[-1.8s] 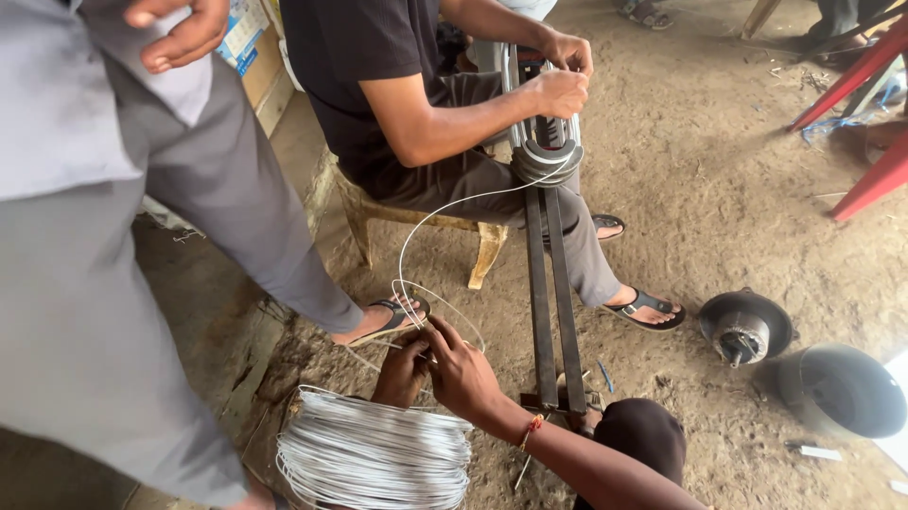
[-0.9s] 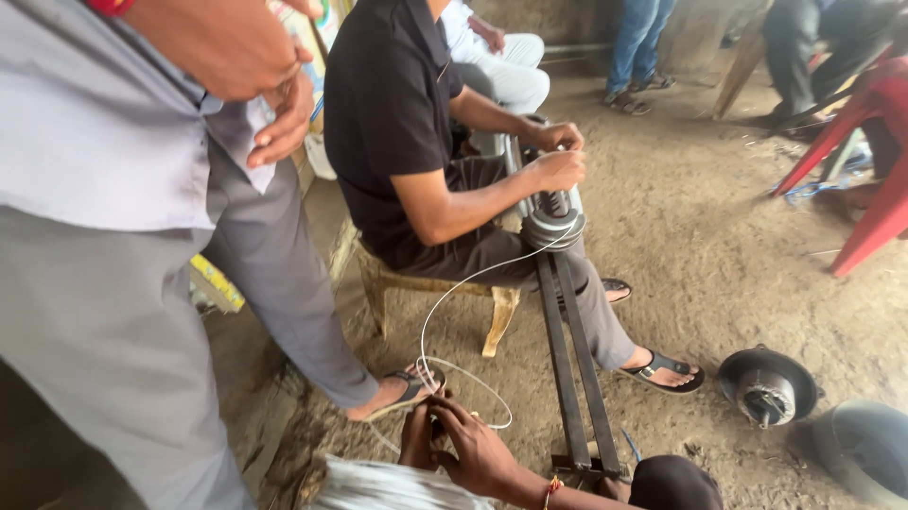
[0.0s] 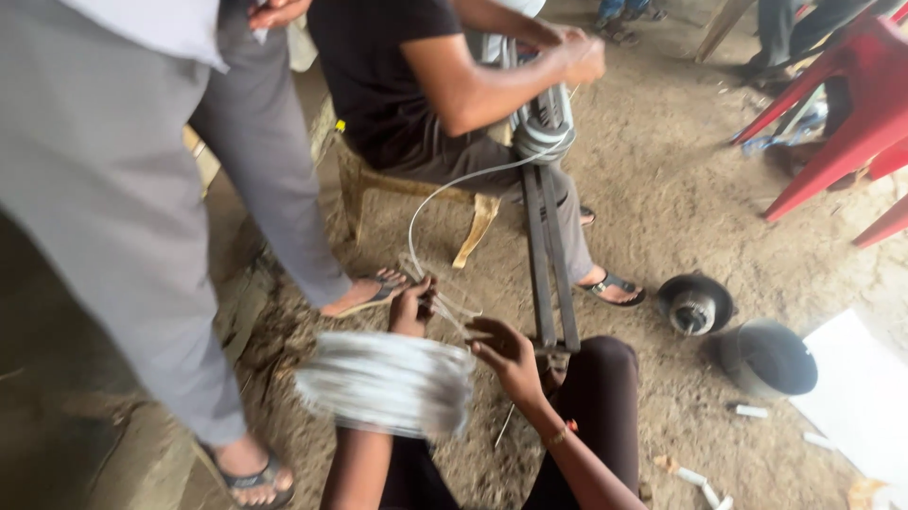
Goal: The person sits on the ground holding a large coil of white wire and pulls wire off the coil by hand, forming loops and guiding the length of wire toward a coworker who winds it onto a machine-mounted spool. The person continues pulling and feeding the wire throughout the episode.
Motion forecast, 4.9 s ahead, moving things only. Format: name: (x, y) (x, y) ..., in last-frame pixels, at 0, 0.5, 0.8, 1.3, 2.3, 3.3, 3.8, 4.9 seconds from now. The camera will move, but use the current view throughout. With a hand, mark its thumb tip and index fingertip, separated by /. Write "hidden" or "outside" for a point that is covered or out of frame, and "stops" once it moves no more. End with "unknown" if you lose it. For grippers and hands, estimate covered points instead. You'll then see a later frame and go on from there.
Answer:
large coil of white wire: (386, 382) (363, 433) (366, 430) (370, 405) (385, 381) (425, 369) (415, 379) (413, 377)
left hand: (432, 266)/(442, 269) (414, 299)/(423, 306) (419, 299)/(428, 299) (421, 276)/(428, 277) (441, 281)/(448, 283) (489, 281)/(494, 283) (472, 283)/(476, 286) (474, 283)/(480, 286)
right hand: (471, 346)/(472, 320) (496, 477)/(497, 461) (500, 468)/(497, 455) (468, 416)/(472, 387) (481, 336)/(487, 301) (505, 298)/(497, 277) (481, 301)/(477, 285) (480, 304)/(481, 301)

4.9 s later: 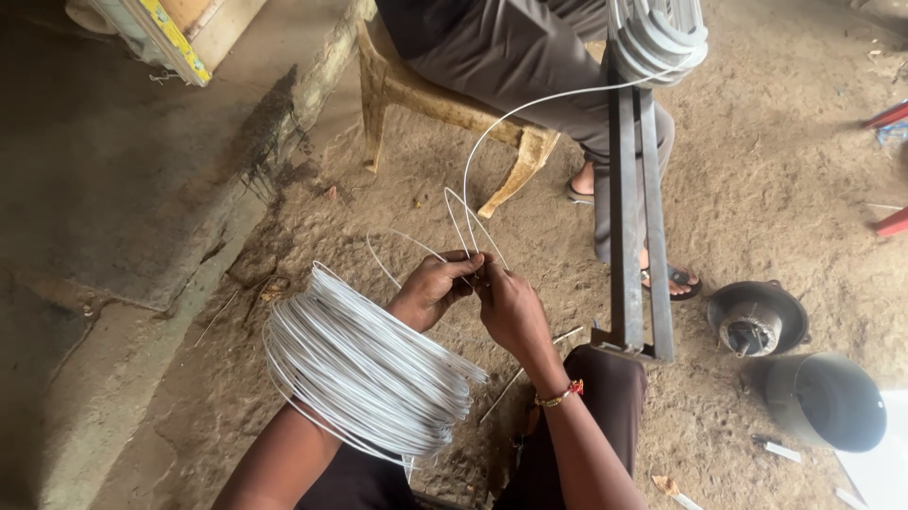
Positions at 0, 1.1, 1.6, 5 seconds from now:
left hand: (479, 255)/(488, 260) (464, 244)/(471, 255) (456, 244)/(464, 254) (438, 235)/(448, 246)
right hand: (483, 284)/(485, 279) (484, 287)/(480, 249) (480, 289)/(476, 250) unknown

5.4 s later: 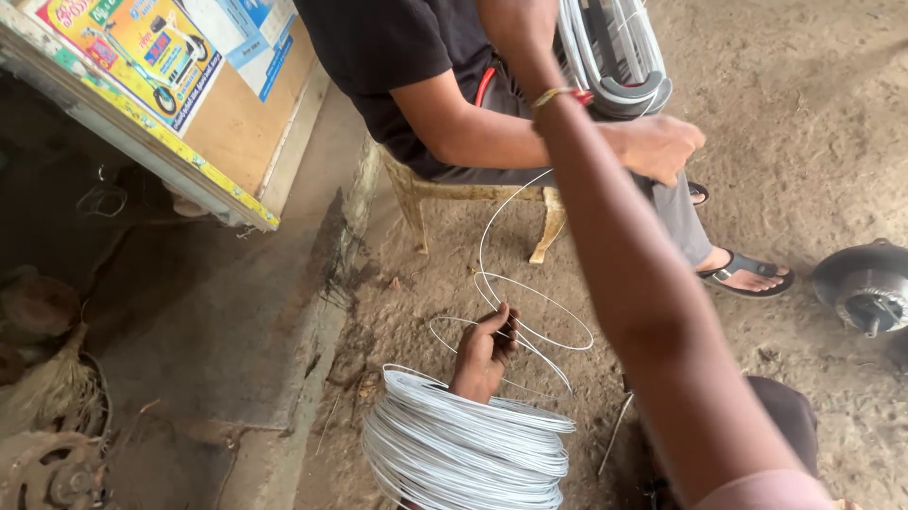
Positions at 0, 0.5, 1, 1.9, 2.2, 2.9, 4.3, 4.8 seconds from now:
large coil of white wire: (467, 445) (464, 457) (453, 469) (471, 456) stops
left hand: (503, 307)/(515, 313) (501, 309)/(514, 316) (487, 315)/(500, 321) (522, 318)/(535, 323) (521, 316)/(532, 318) (516, 315)/(526, 317) (527, 325)/(534, 326) (528, 330)/(533, 324)

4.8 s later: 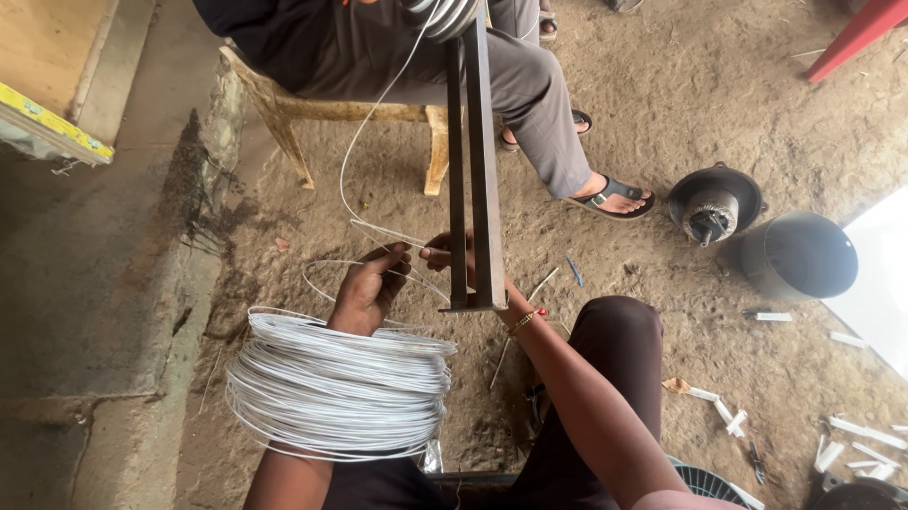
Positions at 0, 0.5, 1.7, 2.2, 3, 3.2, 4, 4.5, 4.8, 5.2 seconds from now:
right hand: (417, 250)/(420, 253) (411, 250)/(412, 252) (405, 274)/(406, 264) (408, 272)/(411, 259) (408, 273)/(409, 266) stops

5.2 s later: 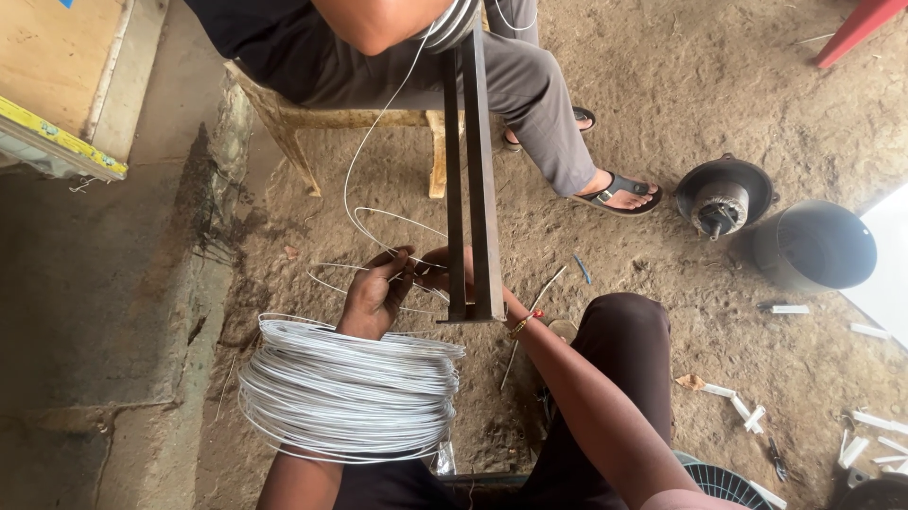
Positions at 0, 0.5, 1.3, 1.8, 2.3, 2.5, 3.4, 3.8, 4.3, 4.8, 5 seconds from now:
left hand: (401, 256)/(408, 252) (401, 255)/(408, 252) (397, 257)/(404, 253) (397, 256)/(403, 252) (401, 255)/(407, 251) (400, 256)/(406, 252) (400, 254)/(409, 250) (396, 252)/(407, 248) (391, 250)/(402, 247) (385, 250)/(396, 248) (381, 252)/(392, 249)
right hand: (413, 278)/(409, 270) (419, 261)/(409, 266) (411, 280)/(410, 273) (414, 281)/(416, 275) (416, 281)/(420, 268) (414, 275)/(416, 269) (415, 281)/(419, 236) (449, 228)/(453, 250) (456, 240)/(464, 228) (464, 225)/(458, 204) (473, 226)/(471, 186)

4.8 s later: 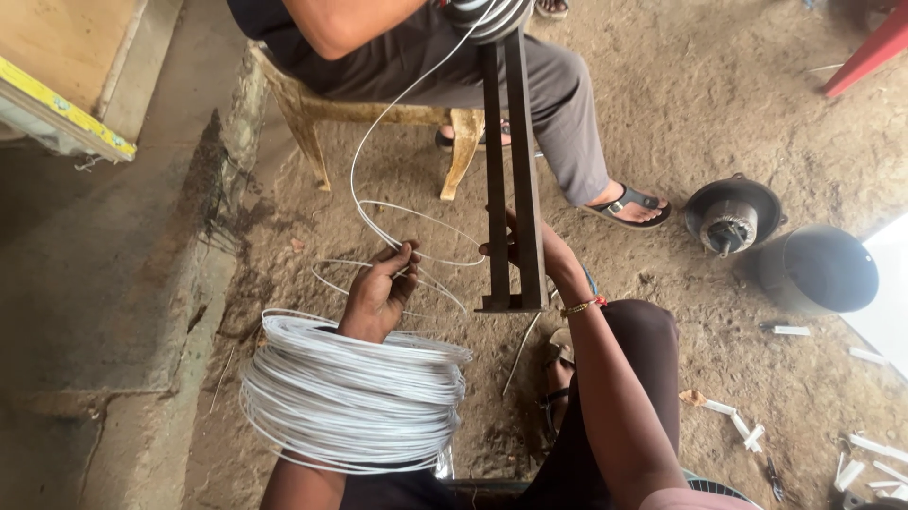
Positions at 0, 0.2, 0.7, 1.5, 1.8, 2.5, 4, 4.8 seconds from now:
right hand: (488, 228)/(481, 206) (497, 229)/(499, 187) (501, 228)/(498, 214) (491, 212)/(470, 224) (496, 204)/(472, 224) (490, 208)/(470, 224) (497, 197)/(476, 222) (479, 247)/(480, 252)

